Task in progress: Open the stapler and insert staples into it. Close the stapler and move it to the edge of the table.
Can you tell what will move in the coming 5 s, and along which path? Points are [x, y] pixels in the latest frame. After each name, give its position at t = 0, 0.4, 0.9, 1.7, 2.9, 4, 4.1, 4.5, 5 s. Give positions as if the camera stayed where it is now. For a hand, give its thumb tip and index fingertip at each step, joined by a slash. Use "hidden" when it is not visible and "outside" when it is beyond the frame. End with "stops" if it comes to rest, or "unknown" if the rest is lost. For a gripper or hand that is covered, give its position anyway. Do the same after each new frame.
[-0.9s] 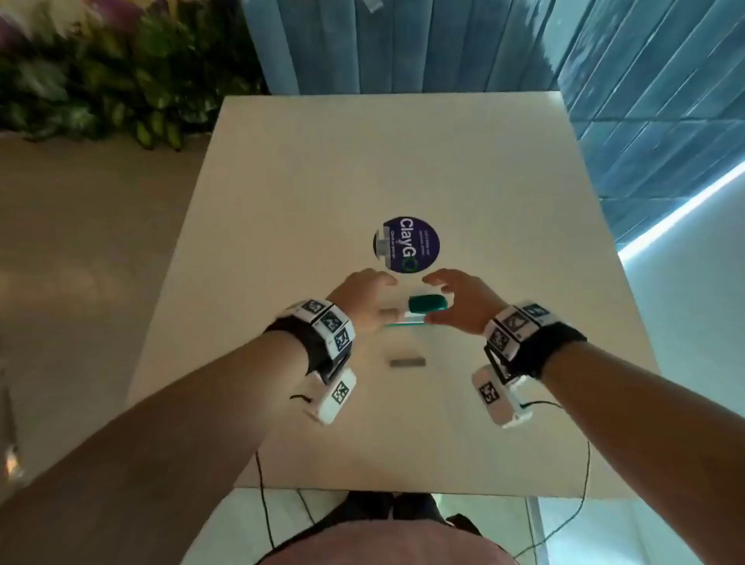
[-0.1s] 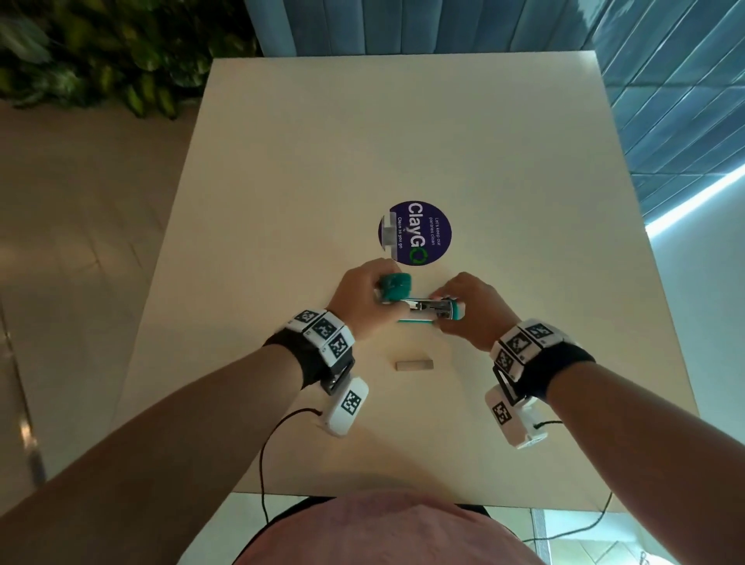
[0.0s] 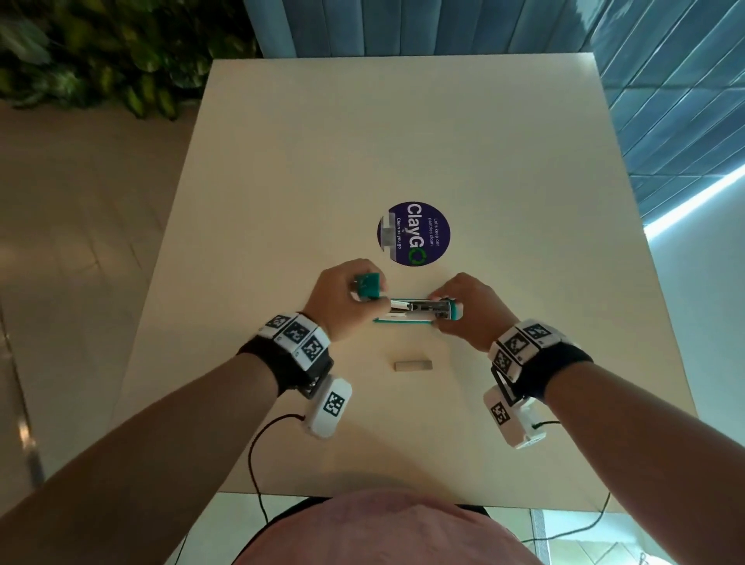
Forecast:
teal and white stapler: [405, 306] [386, 308] [385, 311] [384, 312] [386, 311] [424, 309] [424, 309] [420, 309] [415, 301]
strip of metal staples: [412, 365] [412, 365] [412, 365] [415, 309] hidden hidden hidden hidden hidden
left hand: [384, 305]/[384, 295] [328, 306]/[322, 295] [391, 318]/[393, 293] [401, 319]/[405, 297] [371, 322]/[377, 297] [430, 319]/[439, 288] [423, 324]/[429, 283] [407, 323]/[407, 298] [400, 306]/[399, 288]
right hand: [434, 324]/[429, 301] [435, 323]/[428, 305] [420, 327]/[413, 299] [426, 319]/[422, 311] [432, 327]/[429, 303] [434, 325]/[435, 307] [435, 324]/[433, 304] [435, 324]/[435, 294] [448, 336]/[451, 299]

